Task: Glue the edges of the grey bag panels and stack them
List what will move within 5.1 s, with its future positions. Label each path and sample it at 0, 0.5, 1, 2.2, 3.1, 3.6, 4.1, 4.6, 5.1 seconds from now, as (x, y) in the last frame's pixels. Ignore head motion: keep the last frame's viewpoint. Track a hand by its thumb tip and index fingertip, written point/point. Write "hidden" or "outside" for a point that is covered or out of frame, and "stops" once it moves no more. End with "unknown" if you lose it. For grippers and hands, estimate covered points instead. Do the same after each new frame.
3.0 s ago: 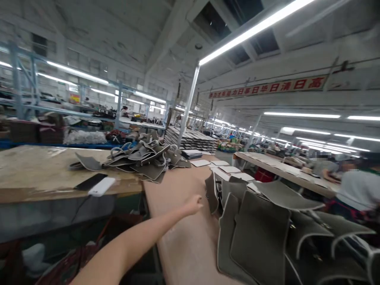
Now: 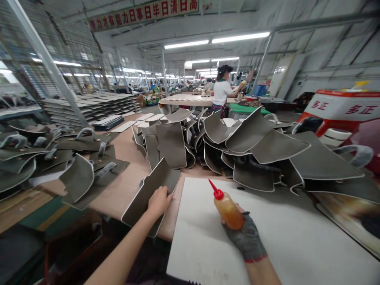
glue bottle with red nozzle: (228, 210) (244, 214) (226, 205) (221, 199) (218, 223) (214, 236) (227, 234) (240, 217) (237, 215)
grey bag panel: (152, 196) (164, 198) (167, 204) (168, 204) (168, 205) (168, 204) stops
left hand: (172, 195)/(168, 195) (179, 198)/(181, 199) (189, 198)/(189, 200) (190, 198)/(190, 201) (190, 199)/(190, 201) (190, 199)/(191, 202) (190, 198)/(192, 201) (193, 199)/(195, 196) (196, 193)/(196, 191)
right hand: (236, 208)/(234, 205) (258, 205)/(252, 198) (238, 197)/(234, 194) (231, 189)/(227, 187) (227, 209)/(223, 208) (224, 219)/(219, 219) (234, 218)/(228, 218) (250, 217)/(239, 212) (250, 216)/(241, 216)

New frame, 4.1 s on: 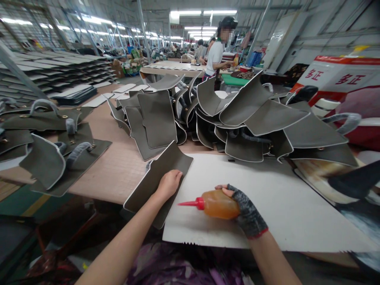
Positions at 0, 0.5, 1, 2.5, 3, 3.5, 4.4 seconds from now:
glue bottle with red nozzle: (218, 204) (231, 188) (228, 186) hidden hidden (228, 187) hidden
grey bag panel with wrapped handle: (76, 162) (76, 162) (76, 162) (76, 162) (67, 161) (132, 161) (145, 190)
left hand: (181, 175)/(183, 177) (184, 175)/(185, 171) (187, 169)/(187, 167) (106, 161)/(109, 153) (63, 177)/(70, 175) (97, 167)/(107, 164) (182, 173)/(184, 172)
right hand: (226, 190)/(220, 190) (240, 186)/(229, 183) (241, 186)/(231, 186) unknown

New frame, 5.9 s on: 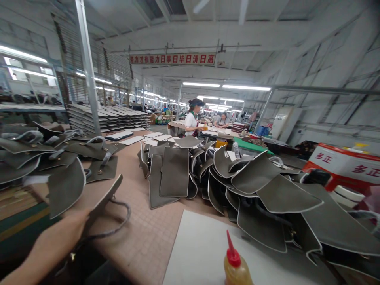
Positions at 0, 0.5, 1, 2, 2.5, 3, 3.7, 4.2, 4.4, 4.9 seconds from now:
glue bottle with red nozzle: hidden hidden (242, 284) (247, 272) (247, 277) (236, 255) (236, 257) (233, 273) (232, 281) outside
grey bag panel with wrapped handle: hidden (120, 219) (174, 243) (177, 239) stops

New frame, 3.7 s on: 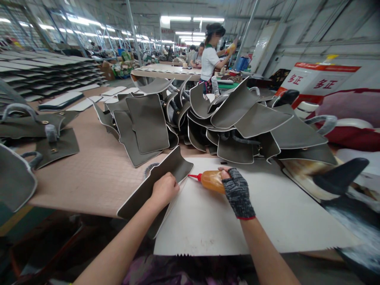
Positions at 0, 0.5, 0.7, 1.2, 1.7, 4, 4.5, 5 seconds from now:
glue bottle with red nozzle: (213, 181) (211, 192) (211, 197) (208, 208) (204, 221) hidden hidden (219, 181)
grey bag panel with wrapped handle: (156, 188) (156, 188) (156, 189) (156, 188) (156, 188) (195, 83) (210, 100) (210, 100)
curved grey bag panel with handle: (15, 177) (15, 177) (15, 177) (15, 177) (15, 177) (15, 177) (10, 187) (30, 155)
left hand: (176, 184)/(175, 187) (176, 184)/(175, 188) (176, 184)/(175, 187) (176, 185)/(175, 188) (176, 185)/(175, 188) (180, 89)/(176, 78) (36, 189)/(6, 178) outside
right hand: (225, 172)/(220, 170) (223, 181)/(218, 179) (223, 185)/(218, 184) (220, 195)/(215, 194) (215, 205)/(209, 204) unknown

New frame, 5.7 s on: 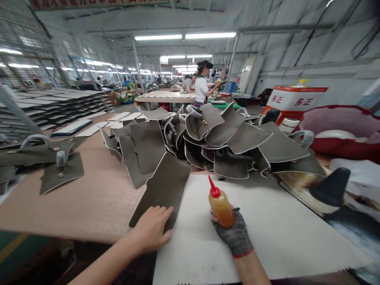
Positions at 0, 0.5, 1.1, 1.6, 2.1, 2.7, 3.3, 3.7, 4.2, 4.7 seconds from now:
glue bottle with red nozzle: (221, 207) (224, 203) (227, 199) (208, 193) (203, 185) (205, 186) (203, 198) (200, 209) (196, 222) (203, 224)
curved grey bag panel with handle: (163, 190) (162, 190) (153, 198) stops
left hand: (170, 227)/(173, 210) (182, 194)/(177, 194) (169, 202)/(171, 201) (176, 186)/(176, 187) (178, 188)/(177, 191) stops

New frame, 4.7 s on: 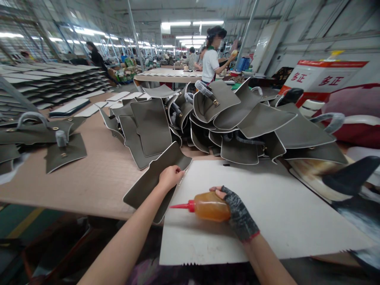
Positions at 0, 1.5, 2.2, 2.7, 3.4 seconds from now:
glue bottle with red nozzle: (210, 207) (225, 188) stops
curved grey bag panel with handle: (157, 180) (166, 179) (170, 176) (165, 173) (167, 175)
left hand: (183, 171)/(181, 174) (174, 182)/(181, 171) (181, 176)/(187, 169) (185, 175)/(189, 175) (185, 176)/(193, 169)
right hand: (217, 191)/(213, 191) (236, 188)/(226, 182) (234, 186)/(225, 182) unknown

